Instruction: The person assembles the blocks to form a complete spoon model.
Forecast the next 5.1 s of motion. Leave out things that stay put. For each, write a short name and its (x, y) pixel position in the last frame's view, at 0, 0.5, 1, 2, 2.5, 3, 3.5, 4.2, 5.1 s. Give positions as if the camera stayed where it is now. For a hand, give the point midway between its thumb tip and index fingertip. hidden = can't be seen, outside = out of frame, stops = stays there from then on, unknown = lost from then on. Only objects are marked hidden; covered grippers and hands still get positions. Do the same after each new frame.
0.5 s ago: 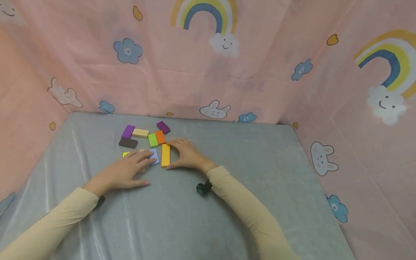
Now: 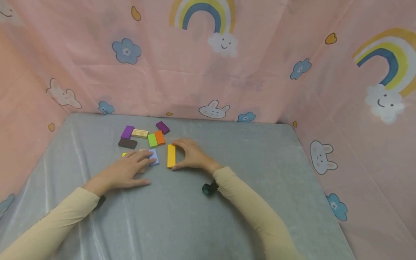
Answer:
long golden-yellow block: (172, 156) (188, 156) (206, 159) (209, 158) stops
right hand: (178, 155) (194, 156) (212, 159) (216, 158) stops

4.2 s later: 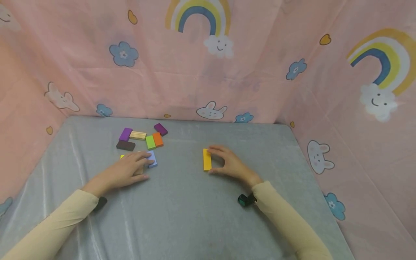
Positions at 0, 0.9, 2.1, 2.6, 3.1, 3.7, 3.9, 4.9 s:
light blue block: (152, 158) (151, 159) (155, 155) (171, 150) (185, 147) (193, 143) (197, 143) (206, 145)
left hand: (158, 169) (160, 162) (165, 156) (181, 153) (194, 149) (200, 145) (202, 144) (210, 145)

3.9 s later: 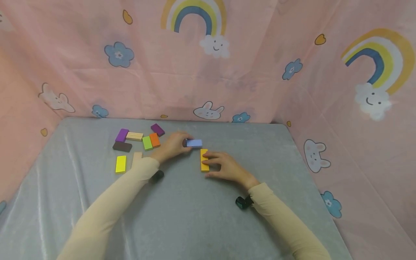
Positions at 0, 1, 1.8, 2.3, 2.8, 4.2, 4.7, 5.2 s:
light blue block: (194, 144) (203, 145) stops
left hand: (199, 144) (207, 145) (207, 146) (207, 147) (206, 146) (146, 152) (142, 161) (142, 167)

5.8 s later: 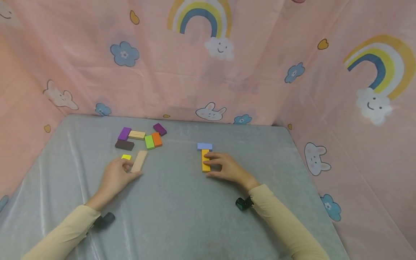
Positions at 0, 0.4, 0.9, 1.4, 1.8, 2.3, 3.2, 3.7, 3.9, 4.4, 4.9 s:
long plain wooden block: (139, 162) (139, 161) (146, 152) (163, 144) (181, 136) (199, 135) (205, 138) stops
left hand: (145, 167) (142, 165) (146, 158) (162, 147) (180, 139) (199, 135) (205, 137) stops

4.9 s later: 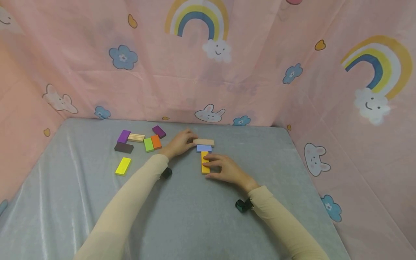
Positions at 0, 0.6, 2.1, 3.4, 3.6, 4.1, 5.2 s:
lime green block: (148, 144) (148, 144) (148, 144) (149, 145) (148, 145) (162, 146) (192, 175)
left hand: (203, 141) (203, 143) (162, 140) (154, 145) (154, 145) (168, 147) (198, 175)

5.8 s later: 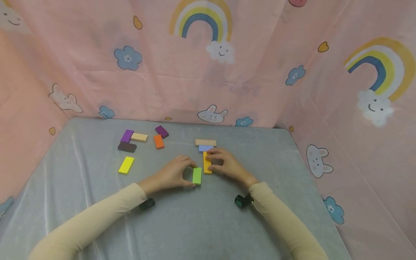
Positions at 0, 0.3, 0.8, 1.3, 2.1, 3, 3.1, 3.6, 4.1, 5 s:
lime green block: (197, 176) (199, 178) (203, 180) (208, 185) (209, 183) stops
left hand: (202, 176) (204, 178) (208, 180) (213, 185) (214, 183) (214, 182) (214, 182) (213, 183) (213, 184) (175, 143)

